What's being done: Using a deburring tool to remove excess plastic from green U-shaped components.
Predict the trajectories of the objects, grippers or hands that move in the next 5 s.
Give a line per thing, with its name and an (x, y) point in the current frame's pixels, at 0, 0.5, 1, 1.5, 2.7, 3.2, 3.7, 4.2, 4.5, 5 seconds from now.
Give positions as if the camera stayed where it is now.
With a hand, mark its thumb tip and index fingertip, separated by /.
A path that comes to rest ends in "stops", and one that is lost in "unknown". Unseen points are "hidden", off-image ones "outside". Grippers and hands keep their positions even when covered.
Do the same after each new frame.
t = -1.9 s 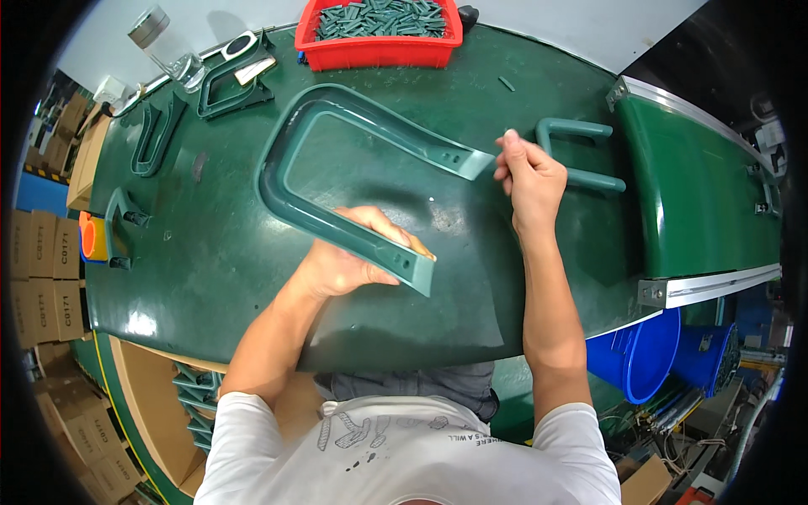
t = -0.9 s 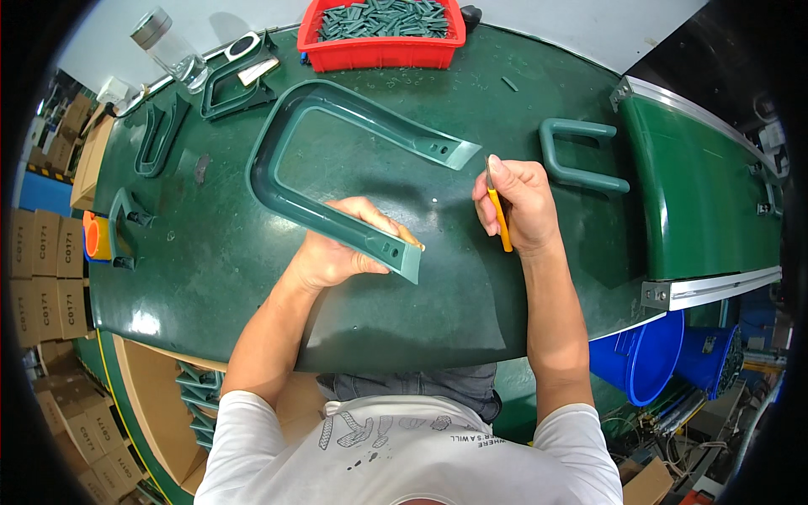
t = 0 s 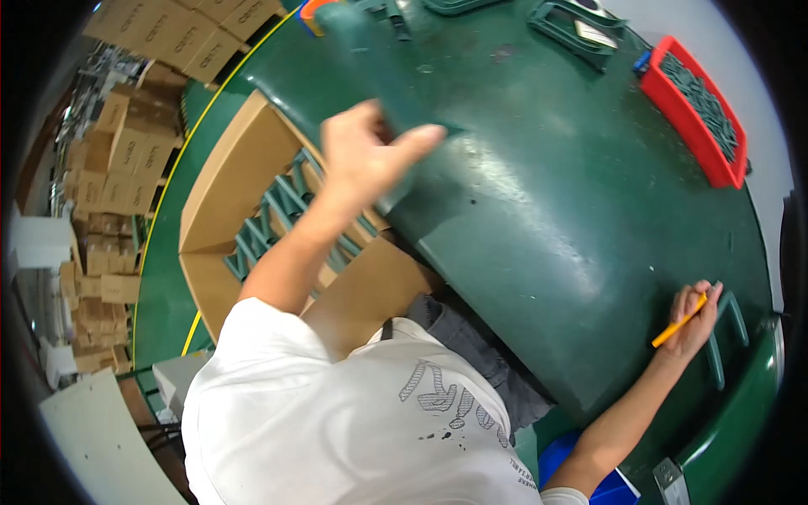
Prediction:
green U-shaped plastic handle: (360, 53) (268, 250) (296, 253) hidden hidden (321, 245) (321, 245) (321, 245) (321, 245) hidden
green U-shaped plastic handle: (720, 313) (720, 313) (720, 313) (717, 318) (644, 268) (660, 259) (637, 211) (666, 233) (703, 278) (686, 93)
yellow deburring knife: (682, 321) (686, 317) (683, 320) (711, 332) (668, 288) (678, 279) (676, 381) (669, 279) (648, 298) (666, 274)
left hand: (424, 136)/(402, 132) (312, 272)/(309, 280) (333, 268)/(329, 290) (368, 146)/(368, 170) (632, 216)/(629, 208) (645, 285)/(647, 276) (625, 167)/(620, 160) (659, 192)/(664, 180) (637, 208)/(659, 198) (652, 228)/(652, 199)
right hand: (718, 287)/(699, 288) (719, 283)/(700, 283) (716, 283)/(697, 279) (710, 310)/(717, 321) (660, 260)/(666, 249) (663, 250)/(652, 257) (682, 319)/(673, 312) (665, 240)/(656, 233) (657, 255)/(639, 247) (656, 270)/(667, 260)

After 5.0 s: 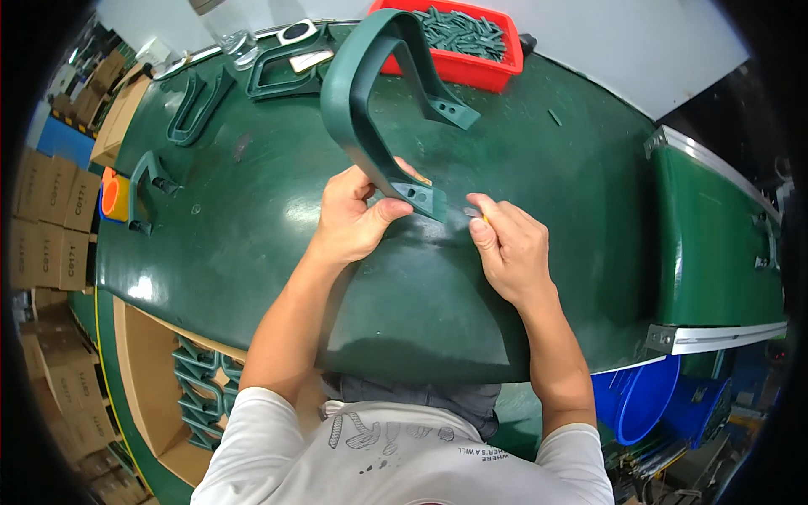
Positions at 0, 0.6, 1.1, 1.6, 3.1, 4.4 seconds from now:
green U-shaped plastic handle: (353, 63) (390, 79) (276, 105) (286, 109) (313, 107) (328, 108)
yellow deburring knife: (482, 217) (479, 215) (489, 231) (484, 232) (492, 226) (547, 184)
left hand: (411, 210)/(409, 175) (424, 219)/(415, 197) (403, 219)/(389, 170) (412, 227)/(399, 178) (415, 213)/(402, 178) (424, 242)/(416, 196)
right hand: (468, 224)/(476, 204) (471, 219)/(482, 211) (468, 225)/(473, 222) (464, 228)/(472, 223) (471, 227)/(480, 211) (530, 180)/(534, 180)

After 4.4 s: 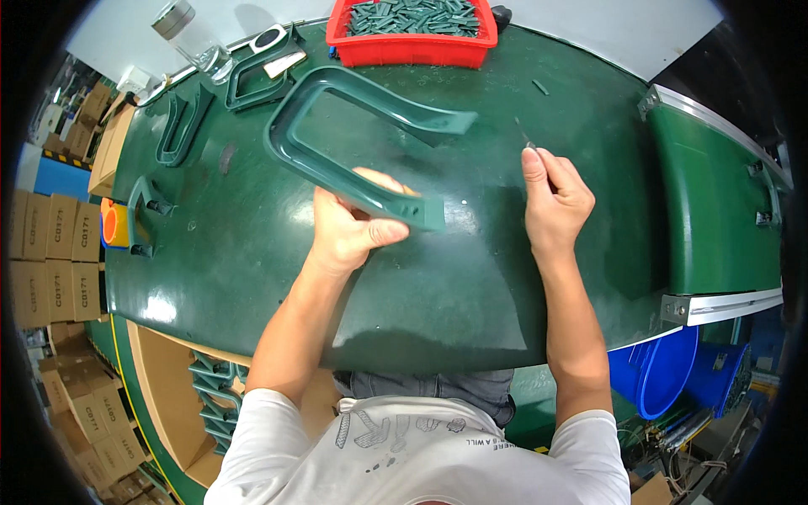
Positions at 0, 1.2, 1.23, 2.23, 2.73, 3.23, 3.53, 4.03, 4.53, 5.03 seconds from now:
green U-shaped plastic handle: (288, 111) (307, 115) (308, 115) (297, 117) (301, 117) (310, 109) (310, 108) (280, 114) (338, 125) (210, 427)
yellow deburring knife: (535, 157) (516, 156) (517, 157) (504, 170) (510, 160) (536, 198) (529, 218) (509, 223) (554, 185) (557, 176)
left hand: (406, 232)/(396, 185) (410, 258)/(406, 204) (412, 262)/(408, 206) (402, 254)/(396, 203) (407, 263)/(403, 210) (404, 269)/(403, 210) (400, 270)/(400, 210) (405, 202)/(387, 174) (354, 237)/(327, 224) (243, 453)/(240, 460)
right hand: (517, 154)/(521, 153) (508, 158)/(511, 158) (511, 157)/(515, 156) (495, 171)/(500, 166) (507, 159)/(511, 158) (542, 146)/(524, 171) (524, 163)/(510, 199) (505, 176)/(492, 198) (562, 134)/(545, 145) (558, 127)/(538, 136)

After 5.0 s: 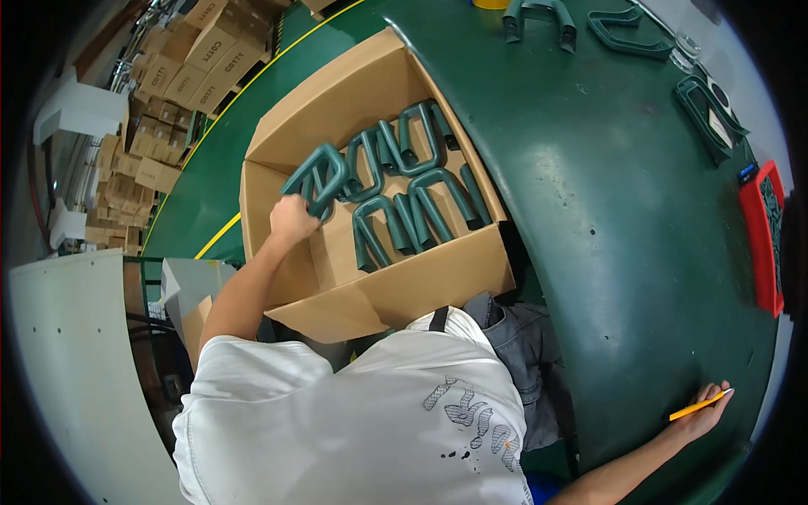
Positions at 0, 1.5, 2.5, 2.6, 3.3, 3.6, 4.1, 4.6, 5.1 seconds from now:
green U-shaped plastic handle: (328, 170) (318, 256) hidden hidden hidden hidden hidden hidden hidden
green U-shaped plastic handle: (540, 9) (540, 9) (621, 183) (668, 253) (655, 332) (662, 343) (672, 373) (665, 354) (653, 291)
yellow deburring knife: (701, 405) (697, 404) (693, 393) (686, 371) (678, 352) (676, 349) (682, 349) (658, 369) hidden
left hand: (319, 218)/(306, 217) (318, 221)/(324, 214) (690, 121)/(693, 98) (729, 158)/(740, 166) (726, 239)/(715, 258) (737, 270)/(723, 263) (728, 336)/(739, 291) (714, 350)/(731, 303) (724, 231)/(717, 253)
right hand: (731, 390)/(724, 378) (730, 391)/(722, 378) (720, 371)/(722, 354) (696, 349)/(705, 334) (678, 327)/(685, 318) (678, 324)/(680, 326) (686, 320)/(685, 326) (664, 334)/(657, 345) unknown

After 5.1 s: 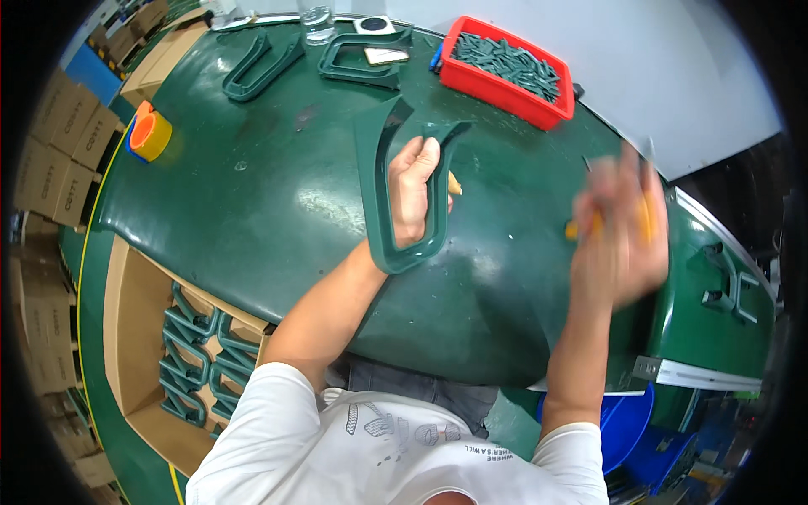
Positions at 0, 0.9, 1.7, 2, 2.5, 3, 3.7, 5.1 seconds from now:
green U-shaped plastic handle: (410, 252) (381, 132) (425, 102) (415, 89) (349, 91) (365, 97) (384, 98) (381, 99)
yellow deburring knife: (641, 215) (541, 225) (524, 226) (528, 225) (527, 241) (527, 240) (519, 252) (540, 232)
left hand: (428, 140)/(441, 159) (488, 211)/(484, 183) (481, 219)/(483, 191) (478, 215)/(482, 193) (471, 217)/(464, 173) (476, 227)/(474, 188) (482, 242)/(485, 202) (481, 208)/(468, 178)
right hand: (624, 182)/(606, 171) (531, 208)/(522, 217) (521, 229)/(531, 223) (523, 228)/(533, 222) (518, 239)/(516, 234) (520, 239)/(519, 235) (525, 245)/(513, 273) (527, 231)/(540, 222)

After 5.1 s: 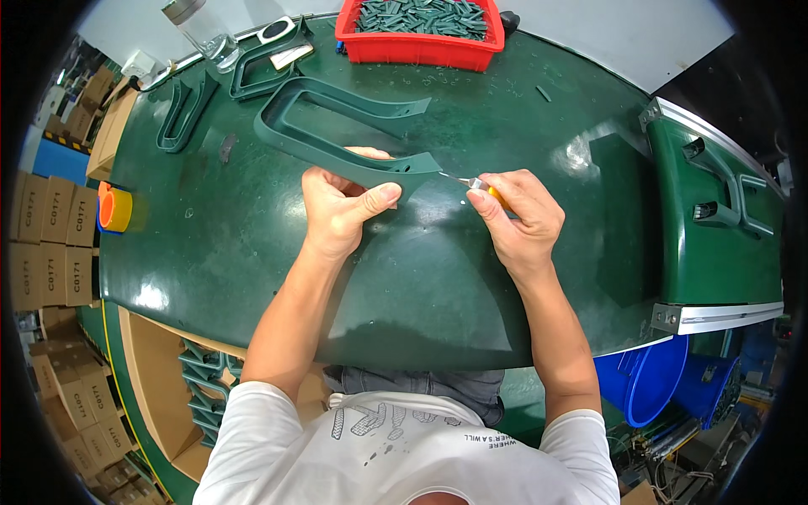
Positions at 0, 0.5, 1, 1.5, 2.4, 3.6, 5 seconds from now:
green U-shaped plastic handle: (279, 107) (283, 109) (305, 103) (308, 105) (319, 103) (290, 102) (262, 450)
yellow deburring knife: (487, 191) (488, 188) (509, 172) (509, 170) (529, 209) (507, 192) (568, 168)
left hand: (397, 187)/(383, 156) (398, 191)/(384, 159) (420, 229)/(409, 179) (422, 237)/(414, 188) (417, 252)/(409, 204) (412, 194)/(396, 158) (274, 442)/(276, 444)
right hand: (471, 195)/(484, 180) (474, 190)/(486, 179) (493, 167)/(500, 164) (495, 165)/(502, 162) (530, 156)/(507, 194) (508, 168)/(498, 197) (578, 126)/(558, 135)

